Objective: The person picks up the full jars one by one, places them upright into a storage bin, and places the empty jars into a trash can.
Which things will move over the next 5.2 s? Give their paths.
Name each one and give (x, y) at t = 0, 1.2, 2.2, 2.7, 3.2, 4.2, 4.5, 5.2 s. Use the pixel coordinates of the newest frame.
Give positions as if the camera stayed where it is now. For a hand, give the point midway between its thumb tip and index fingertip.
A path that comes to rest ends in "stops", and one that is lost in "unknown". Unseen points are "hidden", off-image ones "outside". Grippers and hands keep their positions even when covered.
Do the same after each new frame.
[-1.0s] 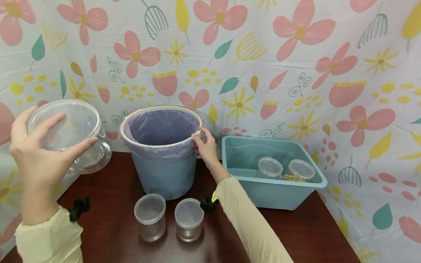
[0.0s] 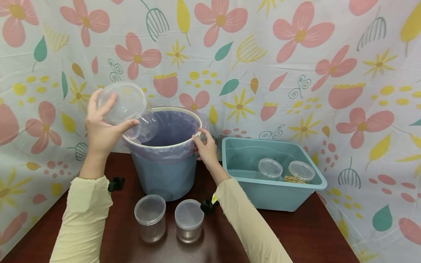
large clear plastic jar with lid: (129, 112) (149, 139) hidden hidden hidden hidden hidden hidden
left hand: (135, 108) (151, 129) (145, 137) (143, 145) (146, 160) (162, 186) (168, 191) (173, 199)

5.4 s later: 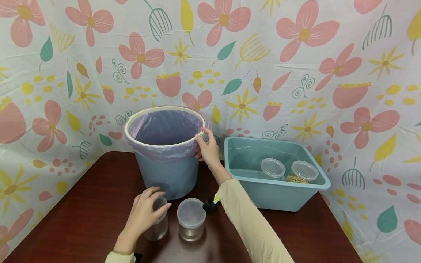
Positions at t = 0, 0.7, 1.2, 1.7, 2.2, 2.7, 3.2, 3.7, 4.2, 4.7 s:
clear plastic jar with lid: (155, 217) (154, 218) (152, 217) (155, 209) (155, 199) (154, 190) (149, 178) (149, 166) (147, 155) (137, 137)
left hand: (175, 200) (172, 207) (168, 210) (168, 202) (169, 194) (167, 184) (163, 173) (163, 161) (160, 150) (143, 129)

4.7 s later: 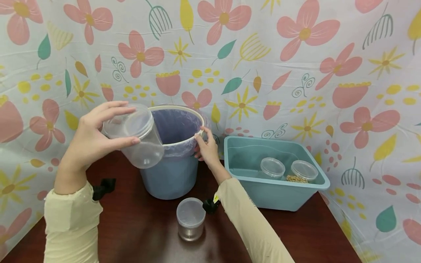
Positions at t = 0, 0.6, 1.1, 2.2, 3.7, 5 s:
clear plastic jar with lid: (136, 136) (143, 120) (151, 129) hidden hidden hidden
left hand: (142, 128) (150, 119) (160, 127) (164, 135) (170, 163) (177, 189)

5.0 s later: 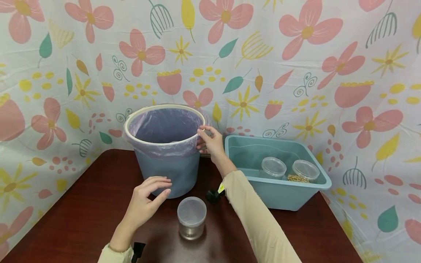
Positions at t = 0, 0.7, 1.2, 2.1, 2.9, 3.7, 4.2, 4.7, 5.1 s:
clear plastic jar with frosted lid: (191, 218) (191, 218) (191, 218) (192, 218) (193, 218) (190, 208) (184, 196) (178, 187) (174, 178)
left hand: (178, 189) (189, 201) (196, 207) (202, 215) (204, 215) (201, 205) (193, 193) (186, 184) (182, 175)

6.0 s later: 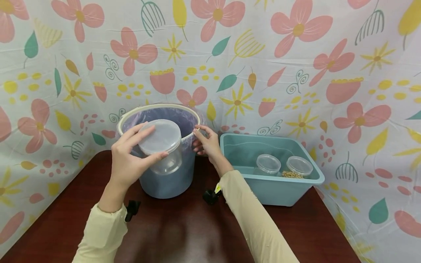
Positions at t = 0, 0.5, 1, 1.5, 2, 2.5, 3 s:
clear plastic jar with frosted lid: (162, 146) (157, 127) (150, 121) (152, 129) (153, 130) (158, 141) (158, 141)
left hand: (168, 140) (160, 122) (156, 119) (160, 128) (158, 127) (157, 128) (160, 128)

